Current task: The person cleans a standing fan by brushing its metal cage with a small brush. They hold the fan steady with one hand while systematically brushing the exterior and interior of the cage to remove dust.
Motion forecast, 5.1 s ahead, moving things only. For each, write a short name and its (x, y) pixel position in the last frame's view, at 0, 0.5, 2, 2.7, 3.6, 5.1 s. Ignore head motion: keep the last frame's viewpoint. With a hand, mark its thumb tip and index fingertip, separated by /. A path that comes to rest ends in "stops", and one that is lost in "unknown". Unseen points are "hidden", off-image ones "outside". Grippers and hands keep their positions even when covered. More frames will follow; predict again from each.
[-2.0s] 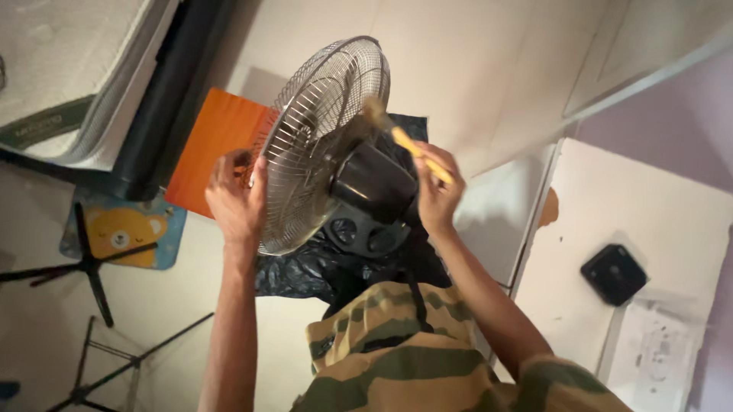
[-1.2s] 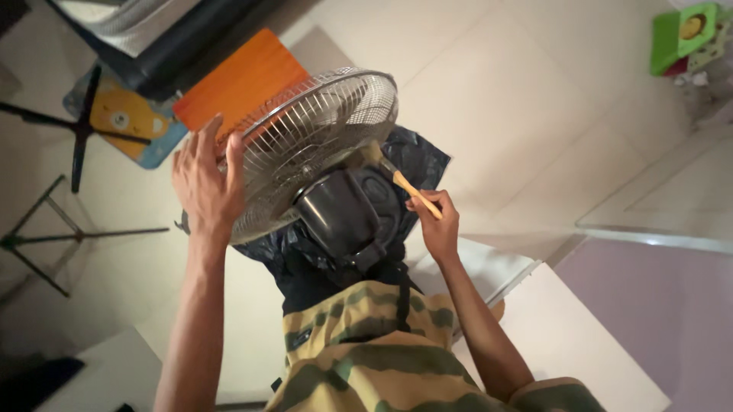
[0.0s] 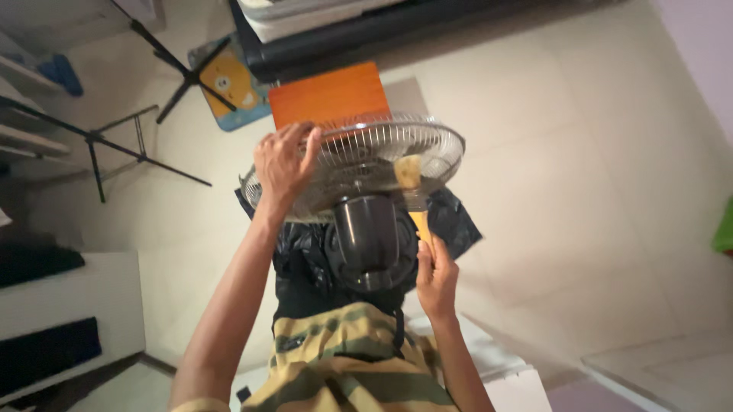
black standing fan with metal cage: (359, 183) (348, 176) (371, 183) (372, 191) (368, 201) (362, 175)
small brush with yellow wooden handle: (418, 213) (397, 214) (456, 206) (459, 208) (405, 224) (445, 206)
left hand: (317, 130)/(311, 129) (322, 123)/(315, 120) (308, 139)/(309, 135) (307, 142)/(310, 141) (321, 160)/(326, 158) (355, 149)/(341, 131)
right hand: (424, 248)/(425, 235) (398, 238)/(399, 237) (466, 224)/(457, 219) (476, 226)/(467, 219) (410, 252)/(412, 229) (448, 230)/(443, 226)

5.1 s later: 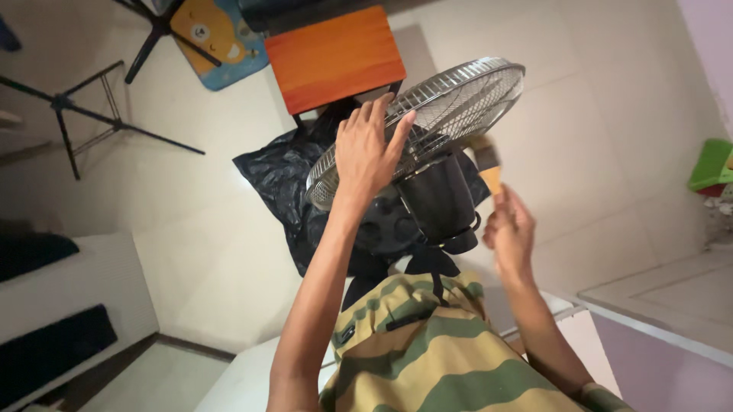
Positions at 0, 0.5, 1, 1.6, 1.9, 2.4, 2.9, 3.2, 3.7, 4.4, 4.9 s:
black standing fan with metal cage: (418, 147) (417, 153) (419, 163) (414, 180) (413, 185) (420, 184) (411, 186) (406, 182) (388, 180) (395, 174) (422, 171)
small brush with yellow wooden handle: (490, 174) (397, 217) (469, 193) (519, 143) (470, 239) (496, 174) (469, 207) (451, 213) (360, 257) (433, 215) (504, 186)
left hand: (412, 116)/(389, 94) (397, 124)/(375, 104) (376, 127)/(363, 123) (349, 141)/(346, 140) (347, 139)/(345, 141) (364, 134)/(354, 136) (368, 136)/(359, 137) (374, 134)/(364, 131) (363, 141)/(354, 128) (374, 131)/(364, 128) (389, 121)/(380, 119)
right hand: (497, 200)/(487, 195) (410, 231)/(406, 219) (481, 205)/(474, 194) (538, 182)/(533, 155) (483, 245)/(474, 228) (512, 208)/(511, 184) (492, 233)/(481, 214) (457, 242)/(457, 220) (375, 282)/(373, 266) (433, 246)/(430, 238) (516, 213)/(516, 199)

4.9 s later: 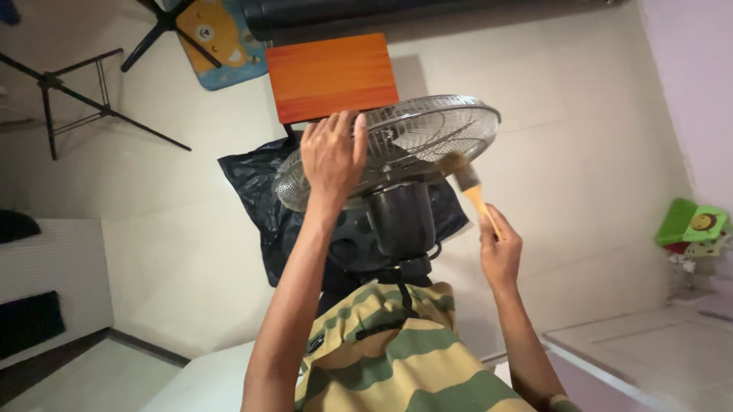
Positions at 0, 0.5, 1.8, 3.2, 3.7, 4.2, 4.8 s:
black standing fan with metal cage: (391, 166) (410, 174) (401, 188) (391, 197) (388, 196) (392, 201) (393, 200)
small brush with yellow wooden handle: (472, 191) (461, 205) (479, 217) (468, 205) (462, 228) (479, 183) (479, 192)
left hand: (361, 116)/(354, 114) (352, 137)/(350, 135) (327, 148)/(331, 146) (332, 140)/(333, 147) (323, 144)/(326, 147) (326, 148)/(332, 150) (330, 147)/(333, 149)
right hand: (481, 217)/(483, 205) (479, 227)/(476, 218) (499, 224)/(489, 224) (491, 222)/(477, 222) (473, 238)/(467, 250) (500, 214)/(483, 223) (505, 222)/(492, 239)

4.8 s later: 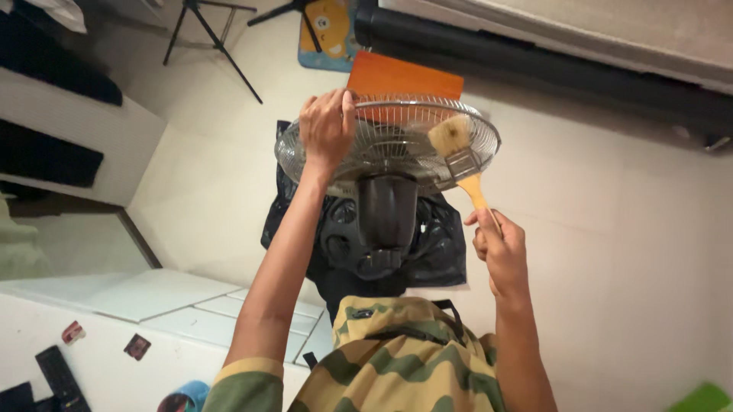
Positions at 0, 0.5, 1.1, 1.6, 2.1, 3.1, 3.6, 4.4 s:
black standing fan with metal cage: (388, 160) (385, 159) (378, 156) (365, 153) (359, 132) (373, 133) (388, 145) (406, 167)
small brush with yellow wooden handle: (468, 179) (461, 188) (423, 191) (389, 201) (373, 211) (453, 192) (450, 200) (488, 193)
left hand: (346, 93)/(350, 101) (342, 96)/(349, 101) (339, 97)/(344, 102) (334, 105)/(337, 103) (345, 114)/(336, 98) (331, 96)/(328, 86) (323, 101)/(326, 97) (317, 111)/(329, 109)
right hand: (483, 212)/(468, 225) (475, 222)/(462, 238) (430, 222)/(421, 241) (389, 229)/(388, 238) (372, 238)/(371, 242) (450, 206)/(459, 198) (456, 211)/(453, 205) (515, 222)/(507, 207)

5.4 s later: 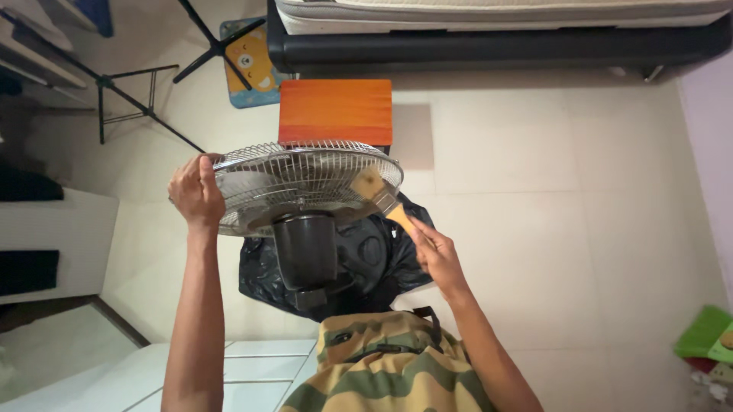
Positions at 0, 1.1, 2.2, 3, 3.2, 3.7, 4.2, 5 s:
black standing fan with metal cage: (302, 199) (318, 174) (347, 180) (344, 175) (349, 175) (352, 167) (350, 159) (344, 160)
small brush with yellow wooden handle: (394, 211) (433, 206) (471, 182) (451, 153) (457, 167) (438, 151) (427, 145) (377, 106)
left hand: (205, 158)/(219, 159) (222, 129)/(238, 130) (343, 134)/(284, 161) (333, 135)/(284, 155) (340, 136)/(290, 156) (346, 140)/(295, 156) (343, 136)/(289, 154) (347, 142)/(294, 159)
right hand: (416, 234)/(408, 222) (456, 214)/(443, 215) (507, 178)/(487, 185) (486, 157)/(465, 148) (476, 157)/(459, 154) (454, 142)/(436, 141) (443, 133)/(424, 139) (405, 95)/(389, 104)

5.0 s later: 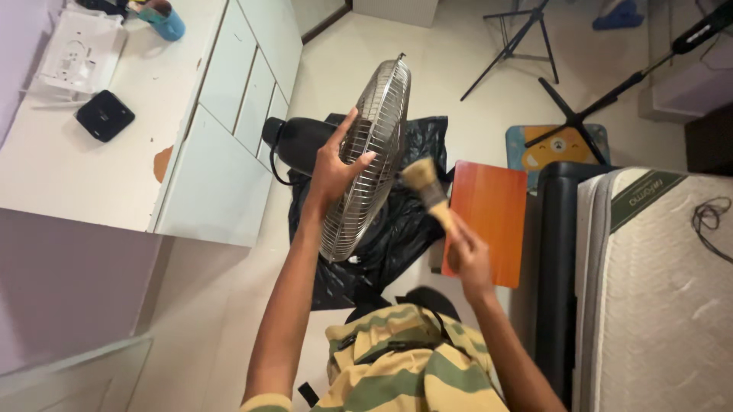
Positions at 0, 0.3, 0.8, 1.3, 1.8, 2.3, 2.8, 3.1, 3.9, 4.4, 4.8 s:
black standing fan with metal cage: (356, 158) (361, 153) (374, 136) (382, 126) (386, 126) (385, 119) stops
small brush with yellow wooden handle: (438, 206) (407, 230) (428, 200) (432, 180) (439, 169) (437, 165) (440, 147) (434, 156) (439, 145) (424, 173) (432, 166)
left hand: (372, 158)/(354, 109) (370, 159)/(355, 108) (379, 151)/(362, 102) (380, 144)/(359, 100) (368, 155)/(348, 144) stops
right hand: (450, 234)/(443, 220) (433, 241)/(420, 227) (461, 190)/(443, 185) (462, 168)/(444, 165) (470, 155)/(451, 154) (470, 153)/(451, 156) (472, 139)/(463, 143) (469, 141)/(453, 144) (468, 140)/(451, 143) (452, 167)/(439, 171) (450, 168)/(440, 168)

